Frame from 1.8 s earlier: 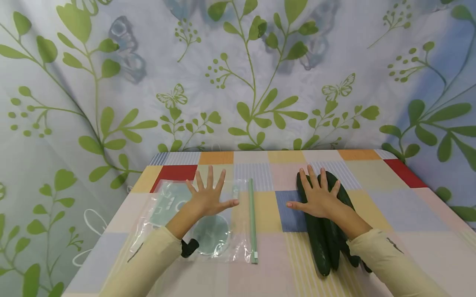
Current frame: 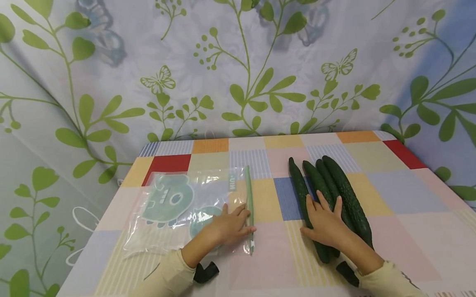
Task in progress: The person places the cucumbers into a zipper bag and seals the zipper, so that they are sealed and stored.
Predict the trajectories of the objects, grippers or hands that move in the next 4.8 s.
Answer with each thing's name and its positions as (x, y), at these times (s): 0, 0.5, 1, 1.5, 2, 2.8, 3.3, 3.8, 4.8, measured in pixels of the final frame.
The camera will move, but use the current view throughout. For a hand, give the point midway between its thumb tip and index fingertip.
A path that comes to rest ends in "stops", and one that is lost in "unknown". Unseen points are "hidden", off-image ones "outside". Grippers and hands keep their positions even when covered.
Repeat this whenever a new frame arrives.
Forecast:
dark green cucumber: (305, 206) (297, 197) (286, 183) (295, 188) (291, 195) (291, 196) (287, 194) (288, 195) (287, 190)
left hand: (256, 222) (256, 223) (256, 222) (257, 223) (255, 220) (253, 214) (245, 204) (246, 206) (247, 210)
right hand: (307, 214) (307, 206) (305, 196) (319, 197) (312, 202) (312, 201) (312, 202) (311, 203) (322, 193)

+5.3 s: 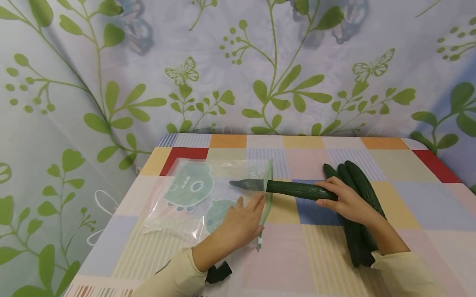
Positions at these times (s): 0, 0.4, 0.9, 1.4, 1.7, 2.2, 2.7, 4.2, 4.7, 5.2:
dark green cucumber: (284, 188) (266, 184) (253, 180) (245, 177) (240, 174) (232, 170) (228, 179) (221, 177) (225, 169) (223, 173)
right hand: (319, 193) (302, 188) (287, 183) (279, 179) (274, 176) (265, 174) (264, 181) (270, 184) (272, 175) (270, 180)

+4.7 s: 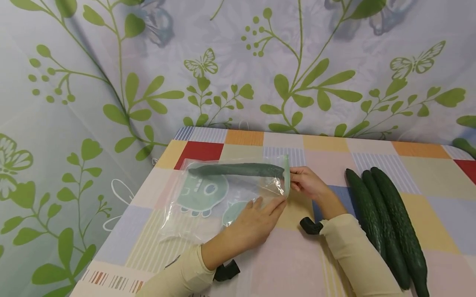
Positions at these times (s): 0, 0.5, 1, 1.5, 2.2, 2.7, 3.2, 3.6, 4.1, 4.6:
left hand: (282, 211) (281, 216) (279, 218) (281, 228) stops
right hand: (287, 178) (285, 182) (288, 183) (289, 180) (289, 183) (301, 196) (325, 221) (368, 222) (371, 242) (370, 231)

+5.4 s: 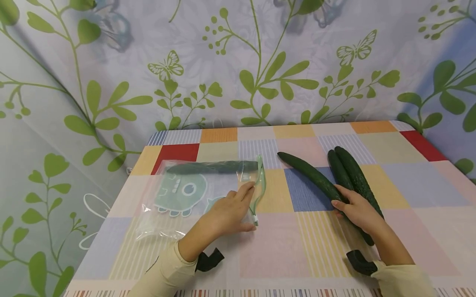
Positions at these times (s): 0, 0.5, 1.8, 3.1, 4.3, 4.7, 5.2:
dark green cucumber: (327, 186) (325, 183) (278, 182) (230, 176) (231, 174) (221, 173) (213, 173)
right hand: (337, 193) (342, 191) (301, 185) (259, 179) (277, 187) (266, 182) (264, 179)

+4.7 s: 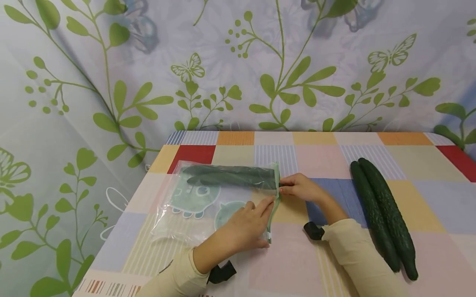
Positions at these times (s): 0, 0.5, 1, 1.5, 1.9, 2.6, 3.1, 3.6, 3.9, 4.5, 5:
dark green cucumber: (234, 178) (226, 178) (226, 179) stops
right hand: (281, 191) (279, 188) (280, 192) (285, 195) (285, 199) (290, 204) (291, 207) (300, 214) (323, 223) (390, 239) (379, 241)

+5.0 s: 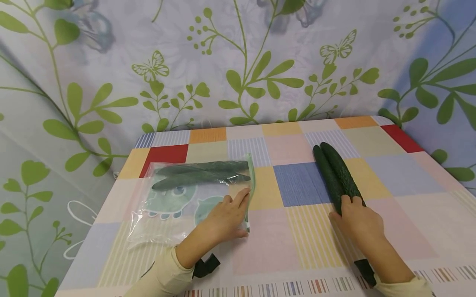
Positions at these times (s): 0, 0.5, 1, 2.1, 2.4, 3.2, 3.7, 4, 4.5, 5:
dark green cucumber: (335, 191) (329, 189) (326, 189) (310, 181) (307, 183) (298, 192) (279, 189) (256, 183) (224, 178) (222, 188)
right hand: (344, 210) (337, 210) (339, 201) (338, 192) (336, 195) (331, 201) (312, 192) (291, 183) (258, 176) (252, 188)

